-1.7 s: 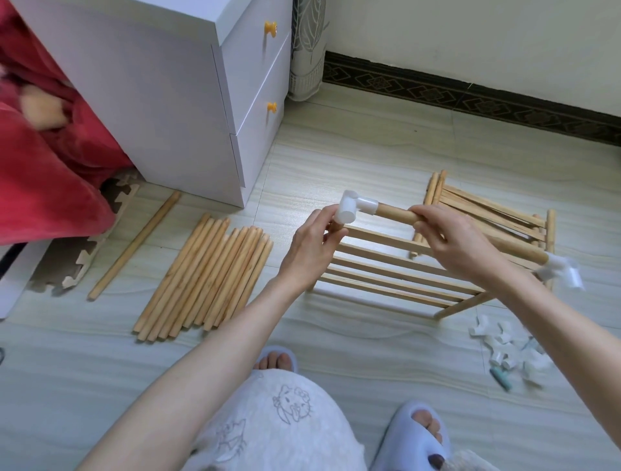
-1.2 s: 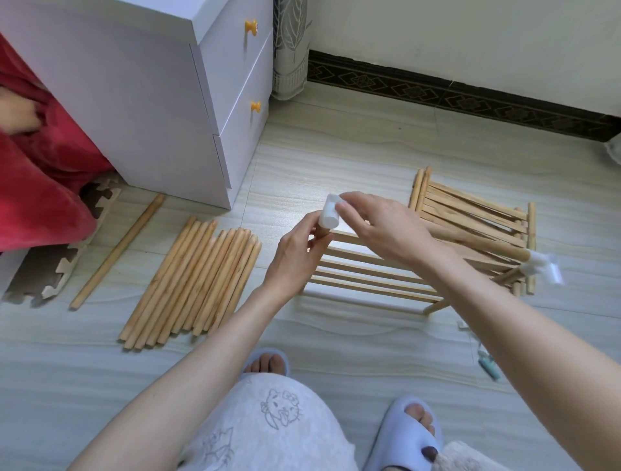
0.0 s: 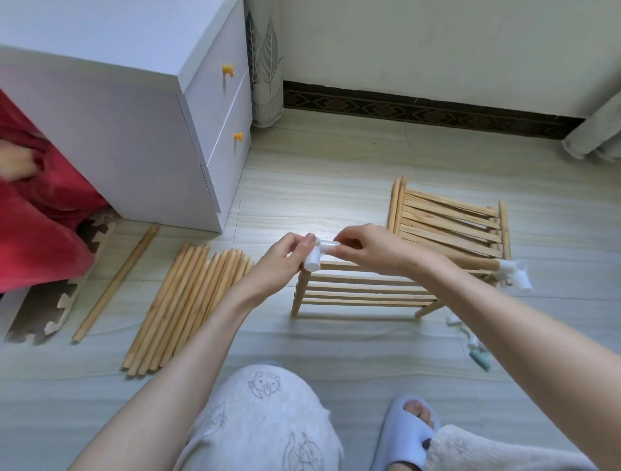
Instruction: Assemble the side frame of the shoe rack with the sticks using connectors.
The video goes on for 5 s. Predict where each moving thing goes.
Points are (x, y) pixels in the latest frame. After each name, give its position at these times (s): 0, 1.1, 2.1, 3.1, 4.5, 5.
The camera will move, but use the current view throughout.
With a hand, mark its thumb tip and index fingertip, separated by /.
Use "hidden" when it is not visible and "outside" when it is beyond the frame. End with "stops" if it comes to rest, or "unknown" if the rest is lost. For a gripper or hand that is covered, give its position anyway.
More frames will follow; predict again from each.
slatted wooden shelf panel: (374, 286) (374, 311) (394, 318) (401, 319) (363, 280) (350, 265)
wooden stick with white connectors on both ends: (417, 257) (425, 295) (401, 295) (406, 298) (407, 220) (424, 245)
left hand: (317, 232)/(318, 247) (309, 236)/(322, 249) (345, 242)/(330, 265) (359, 251)/(331, 269) (322, 203)/(316, 188) (319, 255)/(315, 253)
right hand: (323, 244)/(335, 254) (327, 263)/(342, 269) (456, 297)/(458, 315) (460, 285)/(490, 324) (466, 267)/(456, 271) (438, 311)/(426, 312)

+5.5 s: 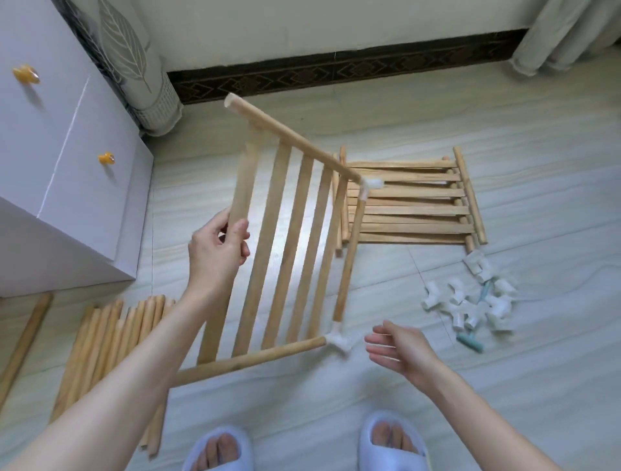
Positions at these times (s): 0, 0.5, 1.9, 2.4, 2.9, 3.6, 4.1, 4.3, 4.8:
slatted wooden shelf panel: (278, 248) (329, 273) (342, 257) stops
wooden stick with white connectors on both ends: (350, 257) (351, 330) (346, 293) stops
white three-way connector: hidden hidden (538, 206) (506, 186) (527, 181) (486, 196) (478, 197) (475, 195) (464, 206)
left hand: (239, 218)/(250, 218) (339, 226)/(352, 211) (354, 229)/(357, 221) (353, 230)/(356, 223) (352, 232)/(357, 225) (353, 231)/(357, 225) (353, 234)/(357, 228) (352, 231)/(356, 224) (358, 228)/(361, 226)
right hand: (381, 322)/(371, 331) (431, 300)/(421, 302) (528, 206)/(542, 194) (497, 193)/(511, 176) (511, 178)/(536, 151) (501, 200)/(489, 163) (486, 178)/(479, 181) (494, 172)/(469, 187) (480, 187)/(460, 199)

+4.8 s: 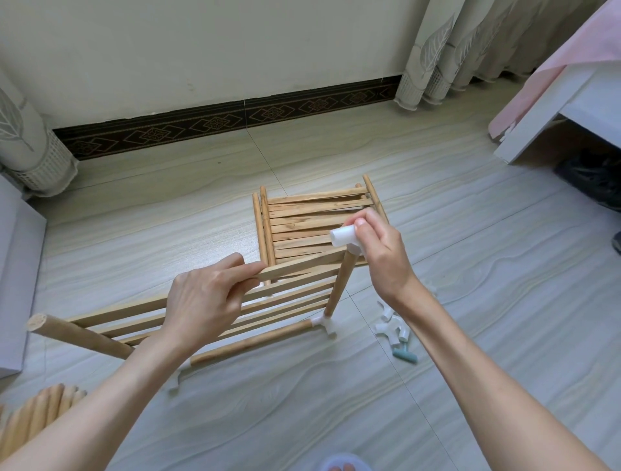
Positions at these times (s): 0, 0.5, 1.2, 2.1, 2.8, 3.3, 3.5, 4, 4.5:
slatted wooden shelf panel: (243, 307) (245, 300) (245, 306) (246, 303) (216, 320) (189, 324) (171, 328) (134, 327) (129, 326)
wooden stick with white connectors on both ends: (252, 342) (250, 343) (249, 343) (248, 341) (218, 365) (178, 383) (151, 385) (108, 384) (99, 384)
white three-way connector: (347, 238) (355, 235) (343, 245) hidden hidden (322, 248) (302, 261) hidden hidden
left hand: (257, 274)/(266, 269) (254, 273)/(264, 264) (259, 279)/(264, 276) (256, 277)/(263, 273) (132, 311)/(139, 311) outside outside outside outside
right hand: (357, 219)/(342, 232) (349, 206)/(338, 225) (364, 220)/(353, 228) (302, 213)/(321, 245) (294, 238)/(312, 217) (131, 303)/(148, 300) (119, 305)/(125, 302) (84, 292)/(106, 285) (79, 294)/(97, 284)

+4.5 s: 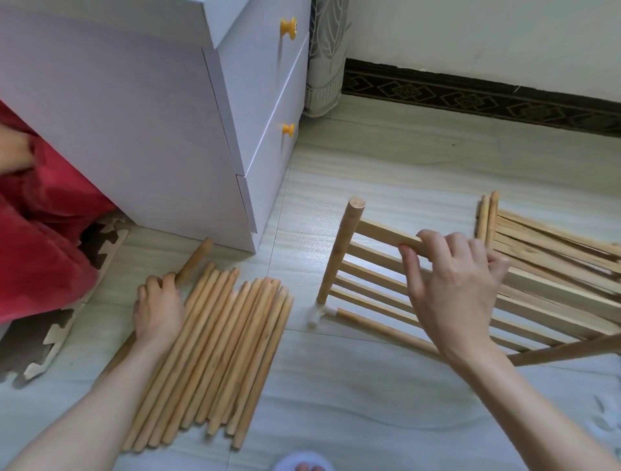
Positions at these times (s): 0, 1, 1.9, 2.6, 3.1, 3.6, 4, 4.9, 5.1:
slatted wooden shelf panel: (446, 299) (488, 342) (576, 384) (576, 382) (598, 392) (610, 395) (615, 392) (603, 366) (594, 359)
wooden stick with white connectors on both ends: (393, 333) (489, 402) (570, 440) (575, 439) (593, 448) (605, 439) (610, 439) (598, 419) (593, 410)
round wooden stick: (155, 311) (445, 315) outside outside outside outside outside outside outside
left hand: (170, 294)/(166, 283) (402, 299)/(438, 280) (488, 339)/(604, 327) (492, 329)/(613, 324) outside outside outside outside/(602, 301) (619, 321)/(581, 304)
right hand: (412, 243)/(423, 240) outside outside outside outside outside outside outside outside

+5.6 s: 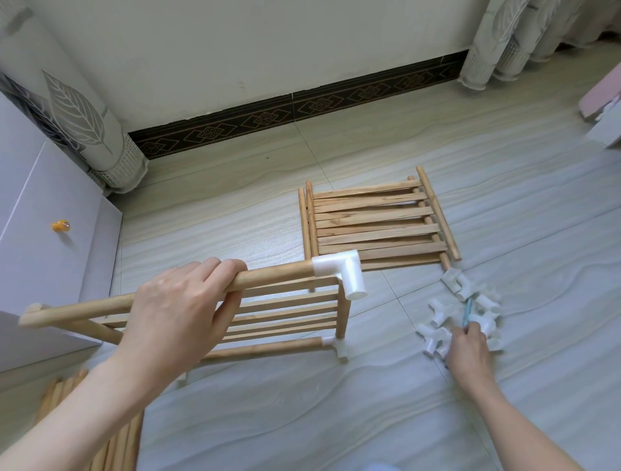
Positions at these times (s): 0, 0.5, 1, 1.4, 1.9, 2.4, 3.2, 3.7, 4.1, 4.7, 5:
slatted wooden shelf panel: (247, 311) (244, 328) (214, 352) (193, 370) outside outside outside outside outside outside outside
wooden stick with white connectors on both ends: (262, 349) (250, 370) (225, 396) (189, 426) outside outside outside outside outside stops
white three-way connector: (343, 270) (344, 278) (348, 292) (352, 306) outside outside outside outside outside outside outside
round wooden stick: (173, 293) (164, 304) (192, 302) (179, 317) outside (65, 402) (143, 446) stops
white three-way connector: (475, 327) (436, 317) (213, 307) (175, 297) (338, 243) (400, 354) (404, 447) (408, 439) (405, 444) (388, 469) (385, 457)
left hand: (235, 279)/(236, 281) (222, 299)/(216, 282) (73, 342)/(76, 322) (60, 346)/(58, 318) (134, 302)/(165, 274) (259, 354)/(272, 335) (320, 443)/(325, 423) (320, 446)/(322, 426) (321, 448)/(322, 427) (322, 444)/(324, 418) (322, 445)/(325, 420)
right hand: (462, 356)/(458, 343) (442, 324)/(441, 311) (223, 270)/(233, 275) (192, 257)/(192, 295) (392, 205)/(337, 252) (439, 288)/(392, 340) (376, 449)/(366, 397) (403, 439)/(391, 414) (407, 447)/(385, 418) (374, 457)/(361, 425) (379, 451)/(367, 422)

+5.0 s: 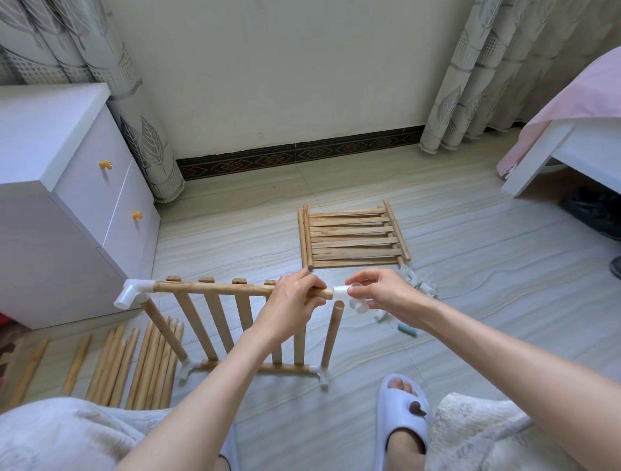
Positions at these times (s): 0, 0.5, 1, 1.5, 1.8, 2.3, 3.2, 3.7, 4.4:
slatted wooden shelf panel: (244, 326) (245, 326) (247, 324) (263, 315) (308, 311) (328, 316) (359, 321) (285, 305) (270, 310)
wooden stick with white connectors on both ends: (260, 369) (261, 369) (260, 369) (285, 356) (269, 362) (298, 359) (311, 361) (310, 341) (285, 349)
white three-way connector: (133, 292) (133, 292) (136, 285) (132, 291) (438, 302) (467, 311) (497, 318) (150, 283) (168, 277)
round wooden stick: (243, 289) (241, 289) (239, 286) (229, 268) (376, 265) (382, 273) (424, 288) (250, 259) (265, 277)
white three-way connector: (351, 296) (343, 298) (342, 298) (328, 255) (298, 222) (275, 242) (344, 254) (359, 254) (351, 291)
left hand: (323, 294)/(324, 284) (323, 293)/(324, 281) (330, 292)/(329, 280) (312, 256)/(311, 244) (288, 228)/(291, 220) (267, 245)/(271, 237) (340, 265)/(336, 247) (322, 240)/(343, 230) (340, 280)/(349, 270)
right hand: (348, 291)/(344, 285) (338, 290)/(338, 285) (349, 293)/(336, 280) (325, 280)/(324, 273) (310, 242)/(308, 234) (311, 250)/(311, 246) (319, 237)/(341, 251) (351, 238)/(348, 252) (362, 278)/(358, 294)

